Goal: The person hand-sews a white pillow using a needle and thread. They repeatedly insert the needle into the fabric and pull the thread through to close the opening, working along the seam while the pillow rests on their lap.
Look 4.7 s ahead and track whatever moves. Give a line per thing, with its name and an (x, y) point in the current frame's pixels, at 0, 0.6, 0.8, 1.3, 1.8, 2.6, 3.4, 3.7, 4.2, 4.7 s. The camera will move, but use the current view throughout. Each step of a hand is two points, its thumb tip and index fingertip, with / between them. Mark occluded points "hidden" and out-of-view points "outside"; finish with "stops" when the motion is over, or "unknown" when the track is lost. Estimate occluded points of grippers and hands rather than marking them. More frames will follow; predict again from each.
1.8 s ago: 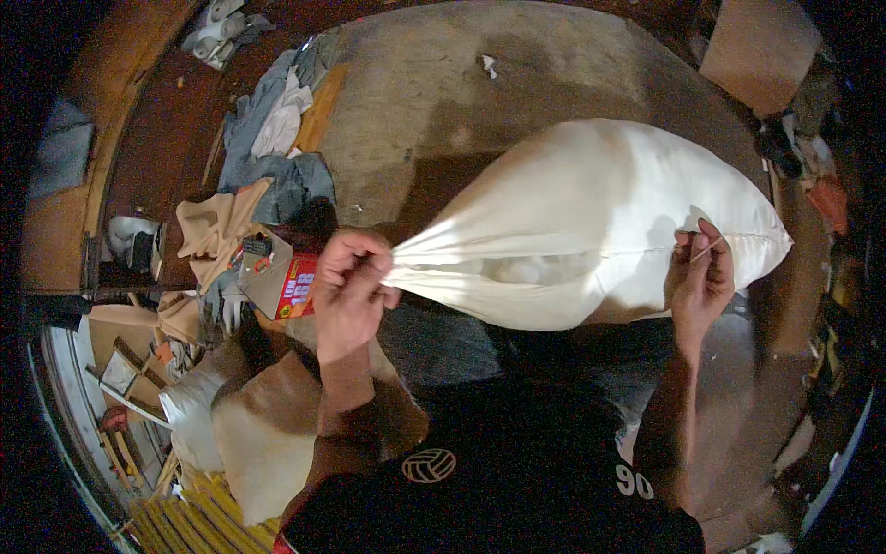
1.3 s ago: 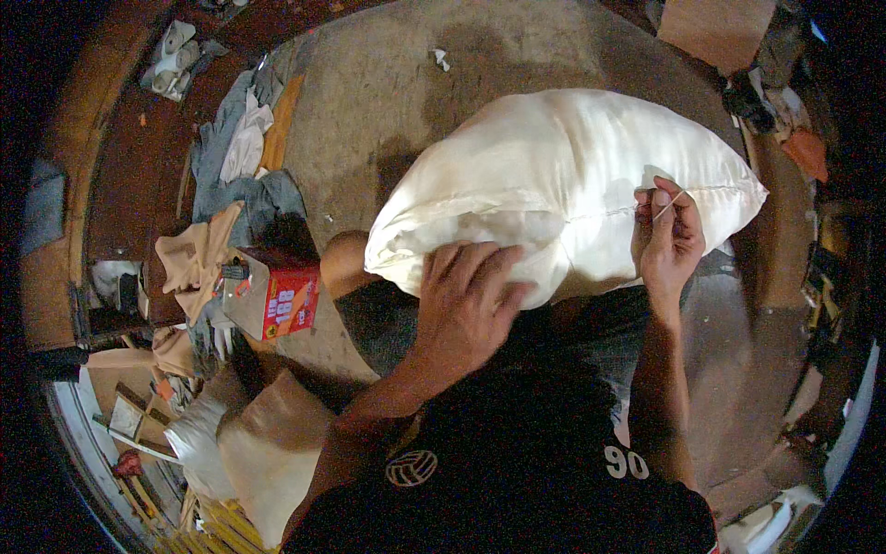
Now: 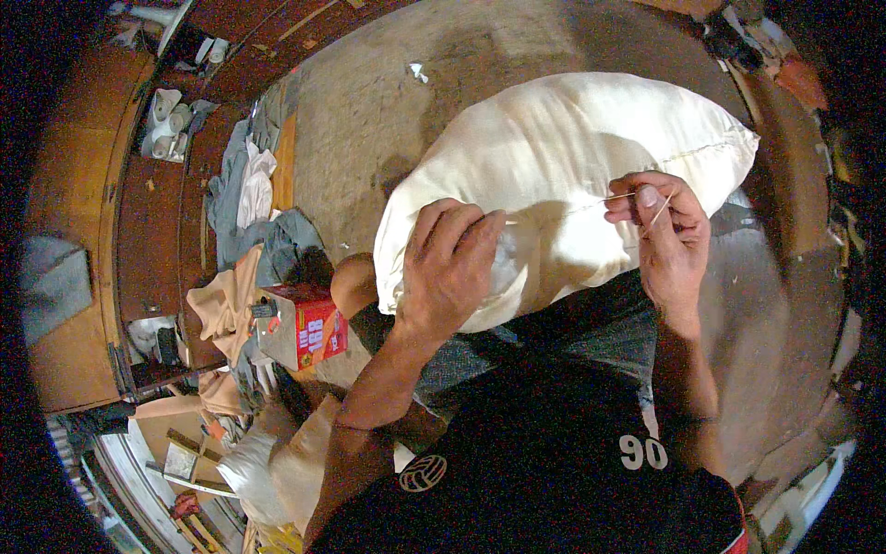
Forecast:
sewing needle with white thread: (630, 195) (590, 205) (588, 204) (561, 211) (553, 207) (549, 194) (541, 201) (540, 200) (538, 211) (536, 218)
left hand: (487, 240)/(497, 222) (488, 236)/(497, 221) (488, 239)/(498, 226) (490, 238)/(498, 228) (489, 235)/(496, 225) (488, 238)/(496, 226) (533, 284)/(520, 259) (520, 271)/(506, 252) (512, 270)/(505, 264) (510, 263)/(506, 257)
right hand: (644, 187)/(626, 177) (594, 203)/(580, 197) (592, 204)/(576, 196) (571, 216)/(555, 210) (565, 206)/(548, 207) (561, 181)/(542, 195) (548, 187)/(541, 203) (541, 185)/(536, 204) (544, 196)/(535, 217) (545, 202)/(538, 222)

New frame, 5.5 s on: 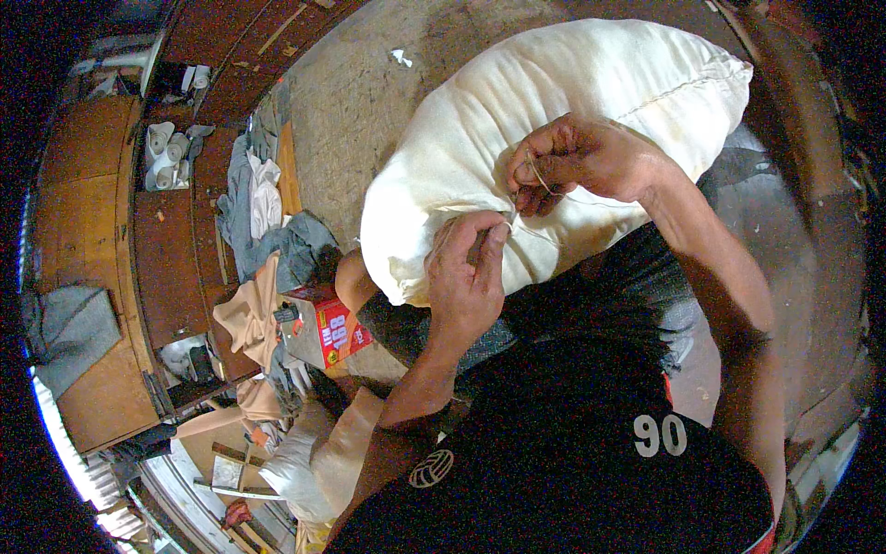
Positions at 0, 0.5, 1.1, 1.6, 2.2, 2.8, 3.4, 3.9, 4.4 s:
sewing needle with white thread: (516, 194) (519, 190) (517, 185) (520, 190) (520, 197) (517, 202) (517, 211) (517, 216) (523, 226)
left hand: (500, 227)/(499, 221) (505, 221)/(502, 217) (503, 249)/(495, 240) (506, 258)/(501, 250) (508, 252)/(498, 246) (501, 254)/(500, 244) (501, 252)/(498, 241) (502, 244)/(499, 233) (511, 262)/(527, 250)
right hand: (525, 174)/(520, 191) (529, 172)/(513, 185) (531, 162)/(522, 180) (535, 172)/(526, 188) (534, 179)/(524, 196) (529, 189)/(521, 204) (528, 194)/(524, 213) (518, 206)/(522, 221) (517, 197)/(520, 211)

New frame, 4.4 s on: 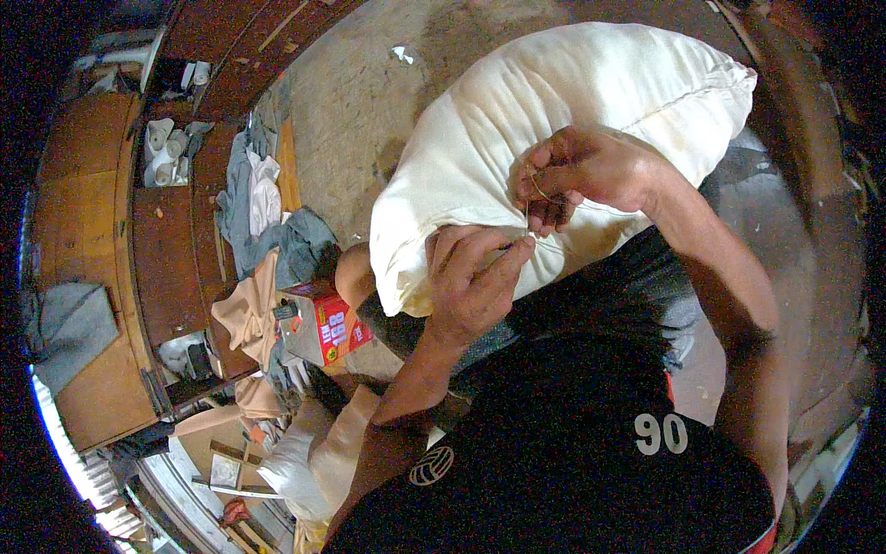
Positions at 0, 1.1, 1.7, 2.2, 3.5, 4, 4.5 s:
sewing needle with white thread: (527, 219) (151, 415) (507, 325) (576, 196) (514, 180) (509, 180) (507, 201)
left hand: (514, 255)/(532, 243) (136, 421)/(140, 418) (518, 368)/(511, 369) (482, 236)/(473, 214) (456, 227)/(457, 212) (499, 266)/(483, 247) (498, 259)/(492, 251)
right hand: (522, 189)/(524, 203) (514, 365)/(470, 332) (551, 371)/(530, 319) (583, 200)/(574, 198) (535, 172)/(522, 172) (523, 153)/(511, 170) (507, 179)/(513, 199)

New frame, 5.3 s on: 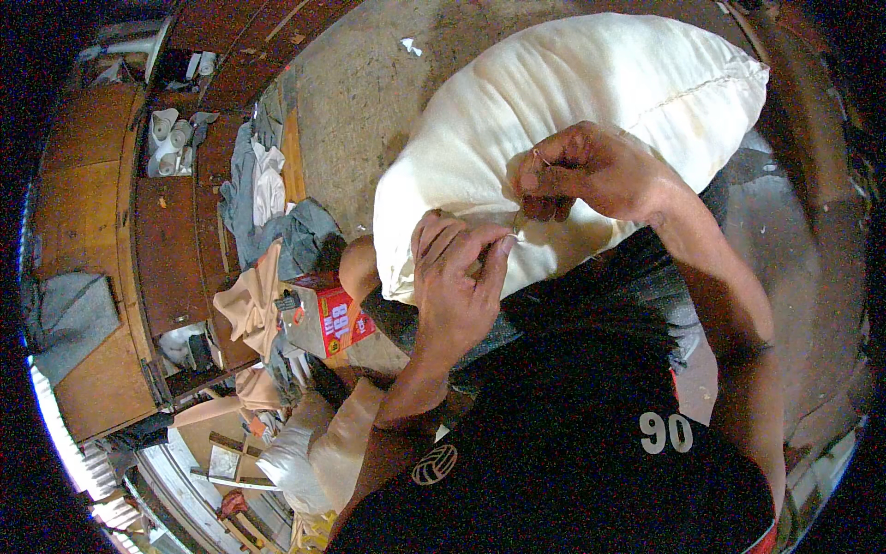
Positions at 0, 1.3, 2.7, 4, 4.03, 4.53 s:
sewing needle with white thread: (521, 204) (521, 197) (525, 192) (521, 204) (521, 204) (529, 226)
left hand: (507, 241)/(503, 235) (502, 217)/(500, 211) (510, 243)/(505, 230) (510, 236)/(503, 222) (510, 235)/(503, 222) (517, 250)/(520, 241)

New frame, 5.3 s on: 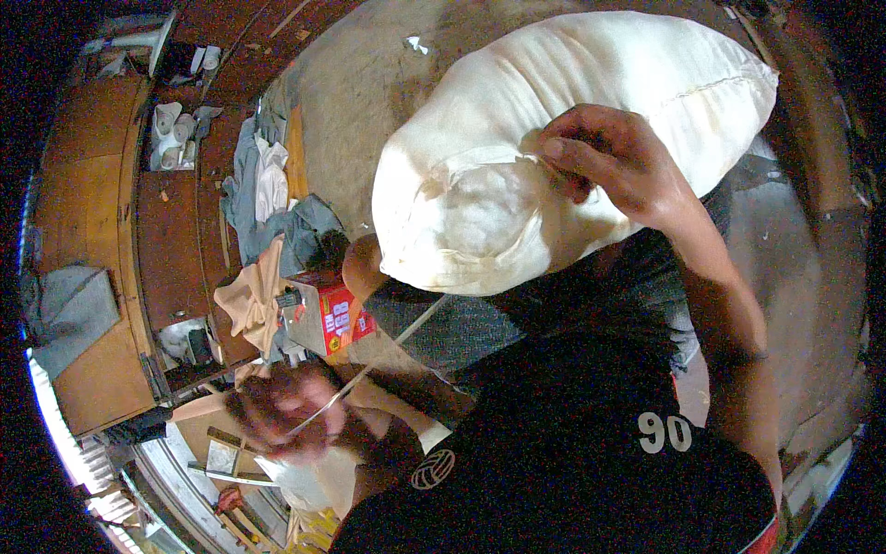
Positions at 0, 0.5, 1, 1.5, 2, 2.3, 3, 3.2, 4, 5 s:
sewing needle with white thread: (291, 432) (181, 435) (458, 363) (540, 280) (537, 159) (531, 163) (544, 154) (536, 156) (524, 168) (515, 178)
left hand: (271, 449)/(268, 440) (169, 434)/(175, 432) (462, 365)/(444, 360) (517, 288)/(503, 276) (456, 214)/(466, 194) (451, 222)/(460, 195) (451, 209)/(453, 191) (454, 206)/(457, 188) (463, 211)/(465, 194) (509, 249)/(492, 230)
right hand: (556, 148)/(551, 152) (483, 251)/(440, 247) (602, 333)/(598, 285) (588, 289)/(577, 282) (566, 154)/(547, 153) (564, 159)/(543, 157) (569, 150)/(548, 149) (559, 156)/(540, 153) (548, 167)/(528, 166) (525, 149)/(513, 170)

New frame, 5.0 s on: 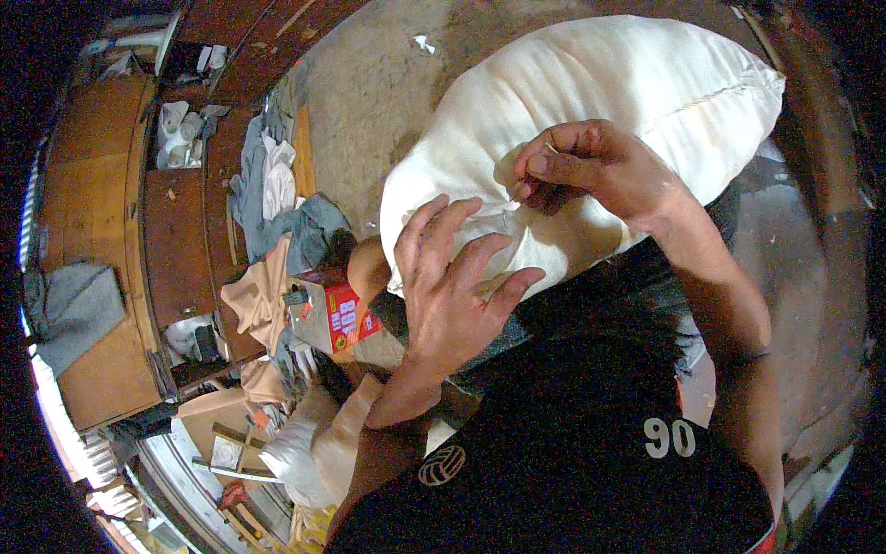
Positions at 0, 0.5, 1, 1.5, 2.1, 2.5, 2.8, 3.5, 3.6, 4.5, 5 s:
sewing needle with white thread: (522, 188) (519, 199) (517, 203) (513, 224) (521, 235) (264, 439) (134, 445) (512, 306) (527, 301) (551, 166) (543, 173)
left hand: (515, 259)/(498, 239) (500, 253)/(492, 246) (496, 252)/(488, 245) (500, 246)/(494, 235) (511, 270)/(522, 267) (257, 464)/(234, 449) (138, 440)/(140, 441) (511, 326)/(493, 321) (514, 318)/(496, 305) (457, 241)/(463, 234) (458, 228)/(459, 206)
right hand: (533, 159)/(520, 180) (528, 178)/(521, 194) (526, 181)/(520, 201) (520, 201)/(519, 220) (516, 191)/(510, 194) (543, 186)/(528, 168) (506, 396)/(461, 372) (569, 324)/(557, 317) (569, 301)/(555, 302) (578, 156)/(555, 158) (570, 164)/(548, 165)

